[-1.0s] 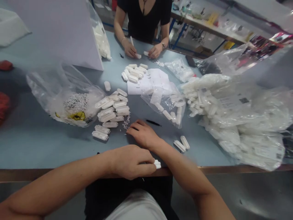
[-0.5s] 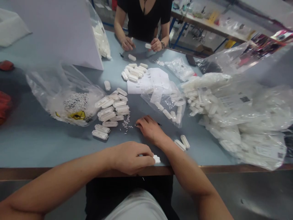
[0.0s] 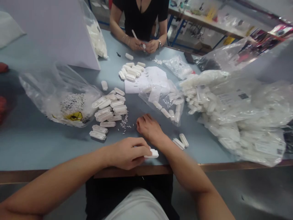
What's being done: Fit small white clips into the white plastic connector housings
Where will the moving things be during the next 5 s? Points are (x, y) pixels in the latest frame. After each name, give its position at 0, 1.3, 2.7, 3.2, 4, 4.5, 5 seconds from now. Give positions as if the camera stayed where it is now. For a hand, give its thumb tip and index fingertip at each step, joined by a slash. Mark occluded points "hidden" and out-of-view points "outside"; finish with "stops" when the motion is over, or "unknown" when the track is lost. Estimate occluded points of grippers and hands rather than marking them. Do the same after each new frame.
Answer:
white plastic connector housing: (152, 153) (140, 122) (150, 157) (149, 147) (139, 122) stops
left hand: (143, 156)/(151, 156) (138, 126)/(137, 123) (145, 158)/(149, 158) (145, 149)/(147, 146) (139, 126)/(136, 122) stops
right hand: (140, 122)/(139, 124) (148, 122)/(147, 123) (137, 125)/(136, 127) (139, 121)/(137, 123) (149, 123)/(143, 123) stops

